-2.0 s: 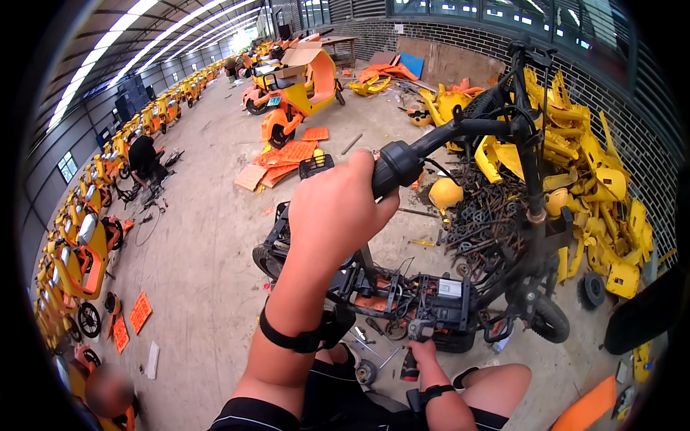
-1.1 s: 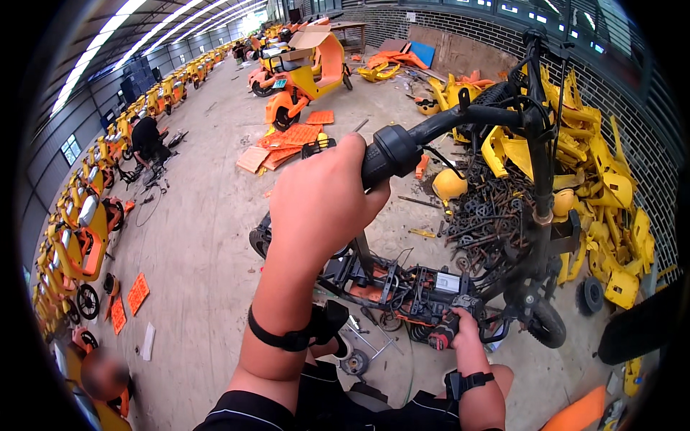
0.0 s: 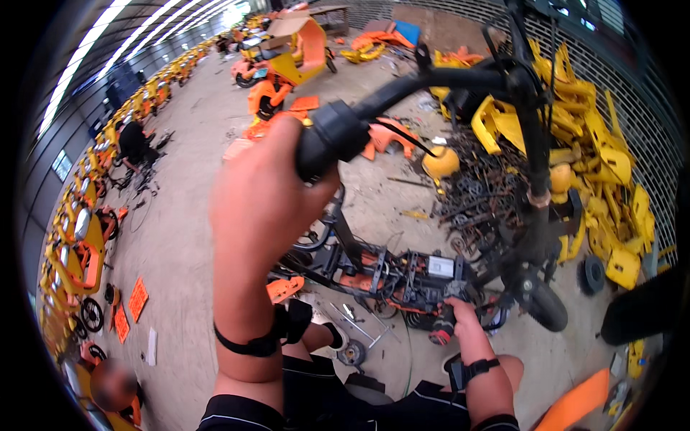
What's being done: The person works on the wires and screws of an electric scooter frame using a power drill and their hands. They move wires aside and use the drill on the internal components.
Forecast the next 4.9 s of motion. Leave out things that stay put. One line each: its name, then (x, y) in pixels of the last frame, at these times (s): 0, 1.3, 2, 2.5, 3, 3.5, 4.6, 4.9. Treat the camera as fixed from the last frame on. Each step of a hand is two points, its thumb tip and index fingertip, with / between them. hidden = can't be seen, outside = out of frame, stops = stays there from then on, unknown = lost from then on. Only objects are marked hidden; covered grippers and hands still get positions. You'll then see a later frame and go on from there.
gray and red cordless drill: (448, 310) (444, 313) (443, 317) (443, 315) (449, 317) (443, 320) (446, 321) (435, 322)
left hand: (320, 167)/(294, 147) (324, 170)/(295, 157) (328, 171)/(298, 158) (314, 175)/(288, 162) (334, 172)/(305, 158) (320, 176)/(291, 162) (323, 174)/(297, 155) (322, 167)/(293, 159)
right hand: (445, 298)/(442, 299) (439, 306)/(437, 304) (439, 307)/(439, 306) (439, 306)/(438, 306) (442, 306)/(441, 305) (440, 312)/(441, 312) (442, 312)/(440, 311) (431, 314)/(428, 312)

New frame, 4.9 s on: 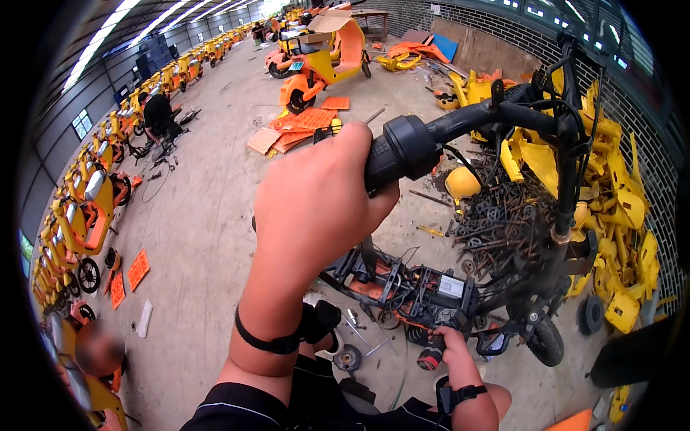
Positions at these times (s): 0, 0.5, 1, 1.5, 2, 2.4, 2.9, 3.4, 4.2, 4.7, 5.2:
gray and red cordless drill: (439, 340) (427, 342) (429, 339) (428, 334) (430, 330) (429, 328) (423, 325) (419, 331) (423, 330) stops
right hand: (436, 332)/(433, 330) (423, 331)/(423, 330) (427, 330)/(427, 328) (424, 326)/(422, 324) (426, 318)/(426, 318) (425, 317)/(424, 316) (416, 315)/(414, 314) (413, 322)/(410, 320) (419, 320)/(416, 318) stops

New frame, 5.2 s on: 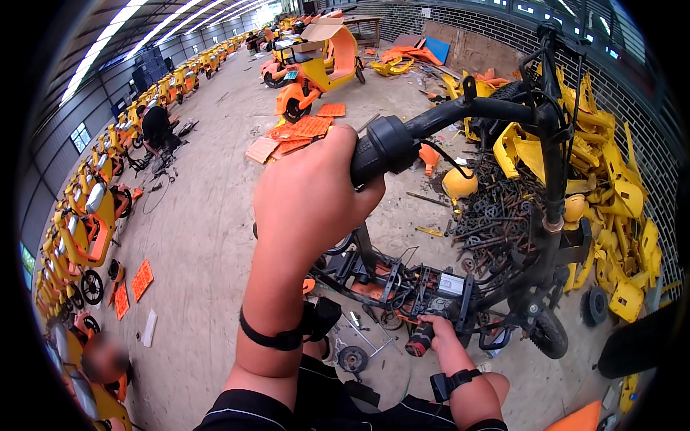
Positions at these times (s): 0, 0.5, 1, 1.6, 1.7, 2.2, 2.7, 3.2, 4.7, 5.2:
gray and red cordless drill: (427, 326) (424, 328) (427, 325) (426, 324) (428, 326) (441, 322) (443, 339) (444, 334) (473, 319) (478, 338)
black cable with blue connector: hidden hidden hidden hidden hidden hidden (419, 252) (419, 252) (430, 239) (426, 306)
left hand: (365, 173)/(341, 161) (368, 173)/(344, 160) (366, 177)/(346, 159) (367, 175)/(343, 156) (365, 175)/(345, 150) (364, 166)/(340, 146) (342, 167)/(321, 133) (318, 229)/(309, 208) (418, 251)/(411, 246) (427, 311)/(425, 307)
right hand: (422, 318)/(421, 316) (421, 318)/(419, 318) (422, 316)/(421, 314) (424, 314)/(422, 312) (425, 316)/(424, 314) (436, 311)/(435, 310) (438, 328)/(437, 328) (439, 325)/(438, 323) (469, 312)/(465, 309) (474, 334)/(470, 330)

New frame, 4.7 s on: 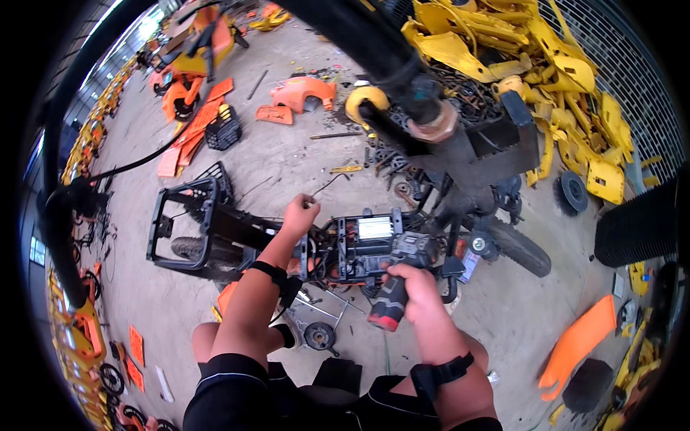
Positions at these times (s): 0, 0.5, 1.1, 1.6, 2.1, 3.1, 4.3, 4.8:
gray and red cordless drill: (401, 276) (413, 301) (395, 309) (383, 311) (347, 318) (341, 303) (338, 332) (357, 332)
black cable with blue connector: (321, 189) (313, 292) (290, 336) (305, 345) (287, 338) (266, 328) (267, 337) (280, 340)
left hand: (318, 206)/(310, 203) (328, 290)/(329, 282) (314, 325)/(316, 325) (327, 340)/(332, 334) (304, 333)/(307, 323) (282, 325)/(286, 317) (286, 332)/(291, 319) (298, 334)/(302, 322)
right hand: (391, 269)/(386, 264) (404, 299)/(400, 291) (386, 305)/(384, 296) (374, 309)/(371, 301) (340, 322)/(335, 313) (332, 312)/(329, 304) (333, 351)/(320, 324) (353, 351)/(339, 322)

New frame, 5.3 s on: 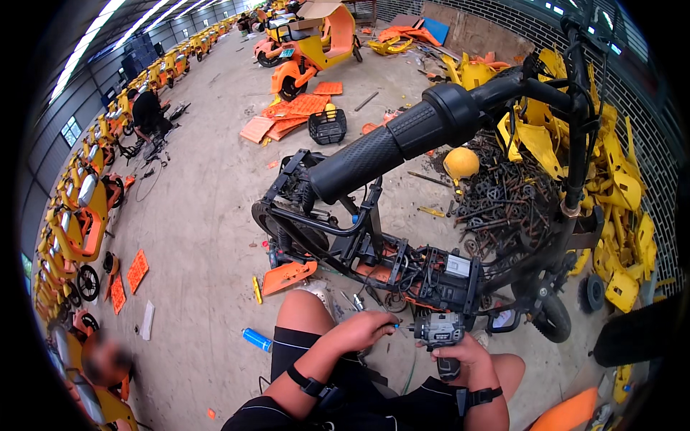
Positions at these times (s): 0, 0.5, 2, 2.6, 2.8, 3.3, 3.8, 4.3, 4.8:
black cable with blue connector: (396, 324) (378, 302) (386, 307) (386, 305) (387, 306) (386, 305) (386, 299) (381, 311) (393, 331)
left hand: (393, 331)/(395, 322) (379, 309)/(381, 299) (384, 310)/(384, 303) (383, 308)/(385, 301) (385, 308)/(386, 302) (384, 309)/(386, 300) (387, 302)/(384, 295) (381, 317)/(378, 312) (384, 353)/(392, 351)
right hand: (437, 353)/(428, 328) (431, 357)/(427, 326) (413, 355)/(415, 334) (413, 352)/(413, 336) (414, 351)/(414, 335) (415, 349)/(413, 331) (436, 323)/(435, 317) (424, 323)/(422, 324) (423, 327)/(420, 326)

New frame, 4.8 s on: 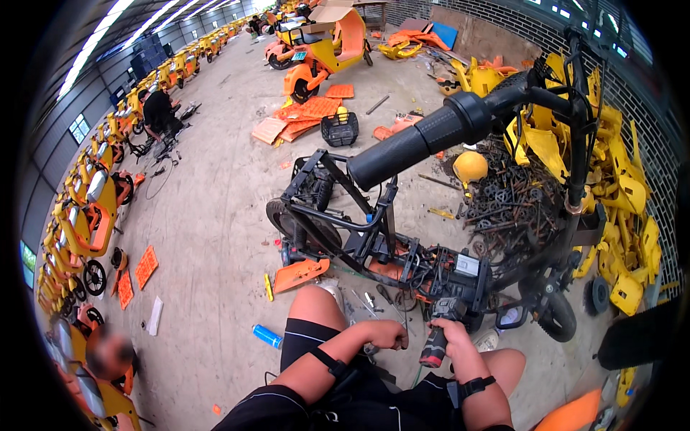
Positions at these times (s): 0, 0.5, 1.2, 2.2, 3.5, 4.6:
gray and red cordless drill: (442, 326) (435, 320) (429, 312) (431, 306) (436, 322) (435, 319)
black cable with blue connector: (405, 326) (417, 305) (407, 310) (397, 312) (394, 322) (370, 289)
left hand: (396, 348)/(404, 347) (418, 307)/(423, 301) (406, 313)/(411, 306) (388, 317)/(393, 314) (401, 310)/(407, 310) (362, 277)/(372, 271)
right hand: (434, 323)/(431, 323) (427, 310)/(424, 311) (422, 305)/(421, 301) (421, 308)/(417, 299) (429, 318)/(426, 316) (419, 332)/(419, 311)

